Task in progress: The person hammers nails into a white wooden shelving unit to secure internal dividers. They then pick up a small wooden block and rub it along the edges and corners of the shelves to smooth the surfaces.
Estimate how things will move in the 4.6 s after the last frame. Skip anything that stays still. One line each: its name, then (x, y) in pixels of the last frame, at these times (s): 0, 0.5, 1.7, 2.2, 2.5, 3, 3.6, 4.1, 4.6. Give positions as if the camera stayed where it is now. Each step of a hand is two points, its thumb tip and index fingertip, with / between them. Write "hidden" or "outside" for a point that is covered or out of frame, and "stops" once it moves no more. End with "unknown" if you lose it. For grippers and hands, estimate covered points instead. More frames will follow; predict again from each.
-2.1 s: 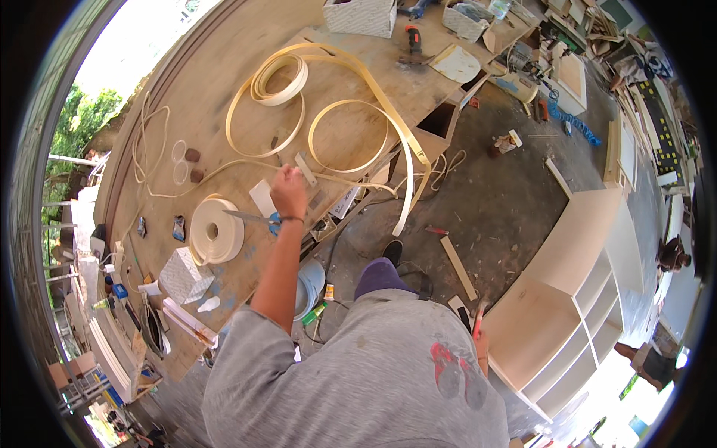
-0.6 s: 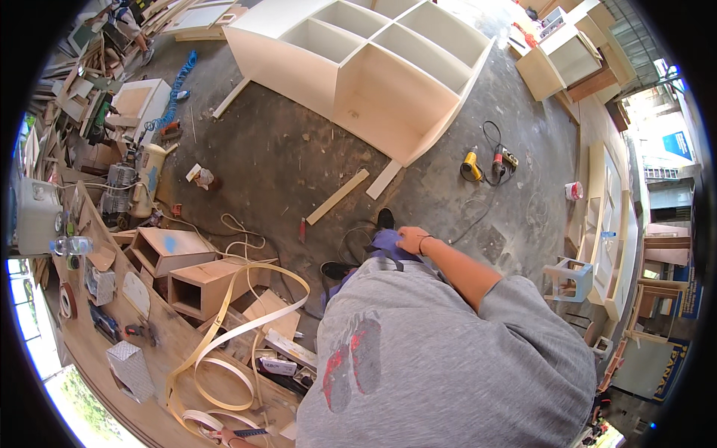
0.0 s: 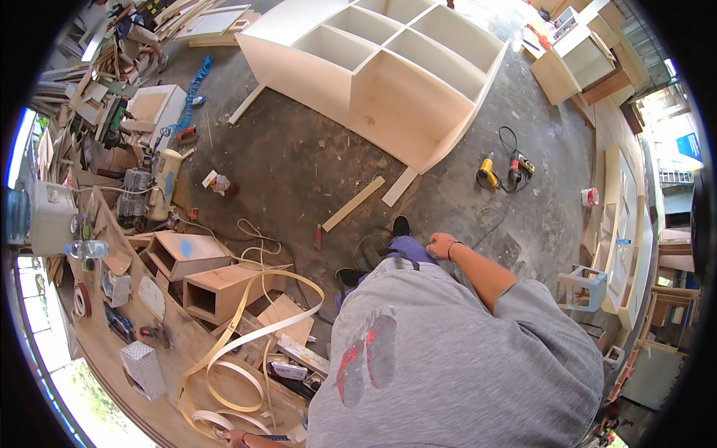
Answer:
small wooden trimming block: (369, 121) (369, 121) (369, 121) (369, 121) (369, 121) (370, 124) (378, 75) (374, 54) (367, 57)
left hand: (217, 424)/(220, 431) (265, 306)/(251, 308) (351, 74)/(347, 64) (357, 84)/(351, 81) (354, 80)/(354, 76) (353, 80)/(353, 75) (356, 80)/(357, 70) (364, 75)/(369, 64) (361, 64)/(358, 62)
right hand: (427, 248)/(430, 241) (440, 227)/(441, 224) (403, 179)/(404, 182) (373, 160)/(372, 162) (372, 146)/(374, 148) (364, 136)/(365, 135) (376, 92)/(378, 93) (370, 74)/(370, 73) (440, 68)/(445, 69)

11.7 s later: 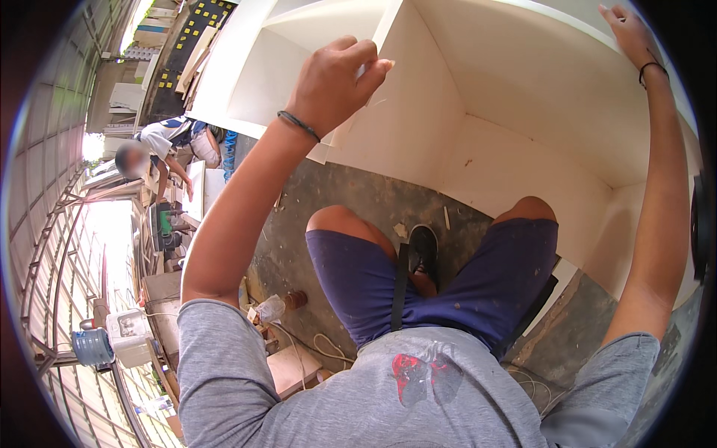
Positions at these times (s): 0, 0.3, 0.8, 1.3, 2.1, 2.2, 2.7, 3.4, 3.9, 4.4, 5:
small wooden trimming block: (362, 72) (355, 84) (352, 113) (363, 138) (199, 112) (198, 99) (183, 103) (191, 98) (188, 106) hidden hidden
left hand: (387, 65)/(369, 67) (383, 79)/(364, 80) (373, 103)/(351, 105) (333, 121)/(345, 118) (206, 127)/(193, 123) (212, 126)/(205, 128) (258, 108)/(257, 112) stops
right hand: (604, 12)/(611, 19) (600, 6)/(618, 21) (598, 9)/(610, 10) (606, 11)/(614, 10) (182, 126)/(216, 90) (188, 106)/(209, 84) (178, 108)/(183, 99) (188, 106)/(190, 98) (186, 112)/(187, 104) stops

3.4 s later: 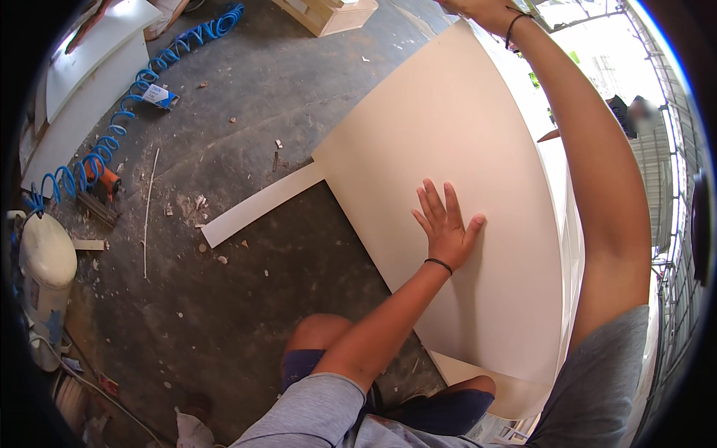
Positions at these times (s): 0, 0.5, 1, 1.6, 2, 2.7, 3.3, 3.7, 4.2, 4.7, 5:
small wooden trimming block: (450, 7) (445, 5) hidden hidden hidden (519, 96) hidden hidden hidden (504, 69) (518, 95)
right hand: outside outside (445, 4)/outside (454, 14)/(461, 5) (463, 23)/(468, 13) (513, 100)/(514, 82) (465, 23)/(469, 21) (471, 35)/(475, 28) (482, 47)/(485, 42) (500, 76)/(502, 63) (514, 106)/(516, 86)

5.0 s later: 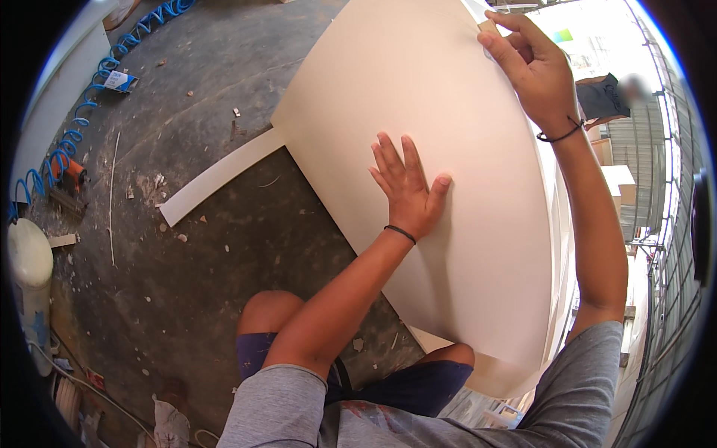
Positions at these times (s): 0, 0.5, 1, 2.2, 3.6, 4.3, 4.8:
small wooden trimming block: (491, 30) (523, 108) (546, 211) (550, 360) (549, 323) (545, 346) (541, 357)
long white edge-banding offcut: hidden (446, 76) (446, 76) (481, 297) (460, 266) (448, 260) (443, 248)
short white edge-banding offcut: hidden hidden hidden hidden hidden (519, 324) (509, 341)
left hand: (450, 177)/(403, 135) (442, 168)/(394, 132) (462, 176)/(415, 138) (550, 269)/(564, 234) (554, 251)/(544, 234) (549, 238)/(537, 221) (546, 230)/(535, 213)
right hand: (485, 42)/(487, 21) (517, 118)/(522, 91) (541, 221)/(550, 198) (543, 363)/(555, 354) (541, 328)/(553, 318) (536, 350)/(547, 342) (533, 363)/(543, 355)

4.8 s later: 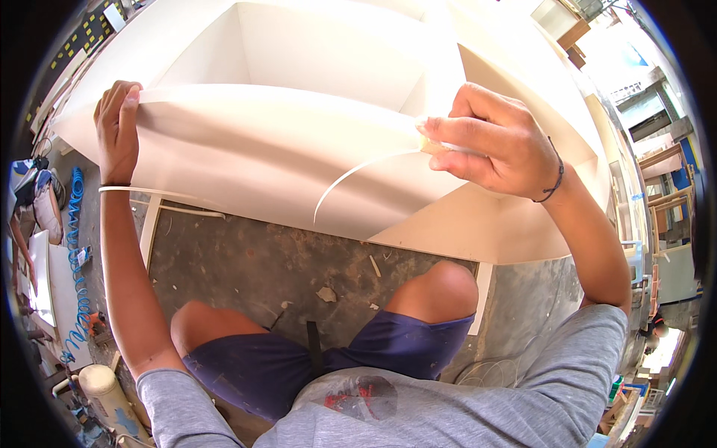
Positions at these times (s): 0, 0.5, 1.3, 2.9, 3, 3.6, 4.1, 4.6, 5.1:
small wooden trimming block: (435, 140) (470, 156) (569, 157) (65, 108) stops
long white edge-banding offcut: (125, 189) (123, 195) (224, 180) (128, 202) (129, 200) (128, 194) (132, 180) (132, 205) (132, 186)
short white edge-banding offcut: (353, 170) (379, 181) (351, 325) hidden hidden hidden hidden hidden hidden
left hand: (132, 90)/(136, 91) (129, 92)/(133, 94) (296, 105)/(270, 88) (117, 90)/(120, 74) (118, 90)/(121, 73) (115, 88)/(119, 74) (114, 88)/(119, 73) (116, 89)/(122, 76) (113, 90)/(120, 82)
right hand: (439, 167)/(426, 131) (475, 181)/(469, 147) (578, 142)/(569, 132) (64, 118)/(67, 102) stops

